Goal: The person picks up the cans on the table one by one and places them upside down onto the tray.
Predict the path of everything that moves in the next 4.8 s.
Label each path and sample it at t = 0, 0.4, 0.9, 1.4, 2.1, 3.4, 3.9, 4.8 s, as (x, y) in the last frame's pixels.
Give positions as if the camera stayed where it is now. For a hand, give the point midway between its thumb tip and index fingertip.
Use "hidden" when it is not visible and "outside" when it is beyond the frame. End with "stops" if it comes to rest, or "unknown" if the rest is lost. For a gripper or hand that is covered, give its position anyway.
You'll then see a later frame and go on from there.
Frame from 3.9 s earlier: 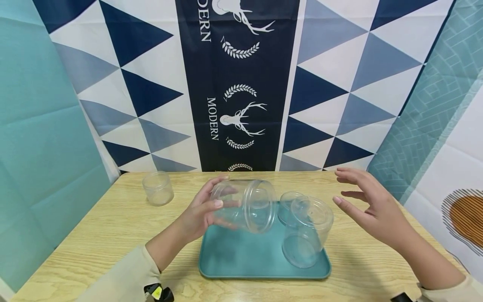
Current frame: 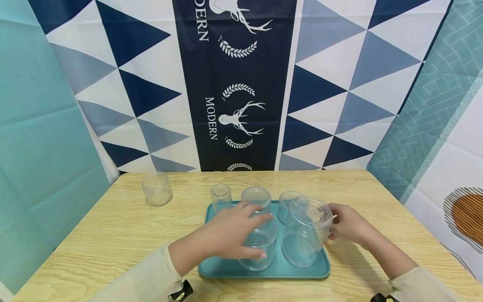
left hand: (277, 234) (266, 224) (247, 217) (230, 215) (202, 206) (173, 184) (169, 178) (170, 176)
right hand: (329, 220) (343, 198) (346, 196) (323, 204) (279, 206) (207, 189) (189, 181) (187, 177)

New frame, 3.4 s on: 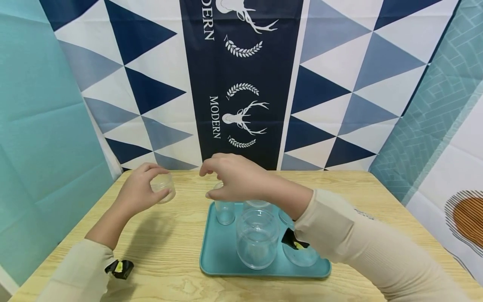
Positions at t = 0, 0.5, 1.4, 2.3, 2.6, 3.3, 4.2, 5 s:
frosted plastic jar: (161, 186) (161, 186) (161, 184) (163, 180) (165, 177) (174, 173) (177, 168) (190, 175)
left hand: (177, 182) (173, 176) (173, 174) (177, 169) (179, 166) (186, 164) stops
right hand: (212, 187) (194, 179) (191, 176) (195, 168) (198, 165) (206, 167) (211, 175) (218, 178)

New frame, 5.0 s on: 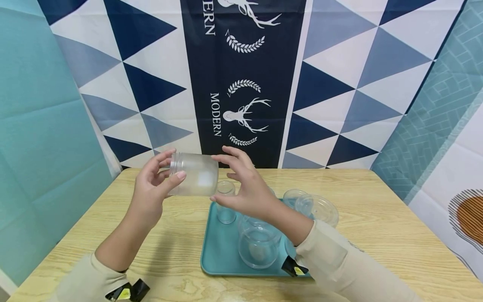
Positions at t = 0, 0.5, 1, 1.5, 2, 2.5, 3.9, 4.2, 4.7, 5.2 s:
frosted plastic jar: (192, 174) (204, 183) (216, 190) (224, 196) (223, 209) (221, 219) (216, 240) (219, 240) (219, 244) (221, 246)
left hand: (187, 162) (196, 171) (204, 177) (201, 186) (204, 198) (212, 215) (218, 221) stops
right hand: (220, 178) (226, 183) (235, 190) (242, 195) (237, 208) (231, 216) (218, 239) (220, 240) stops

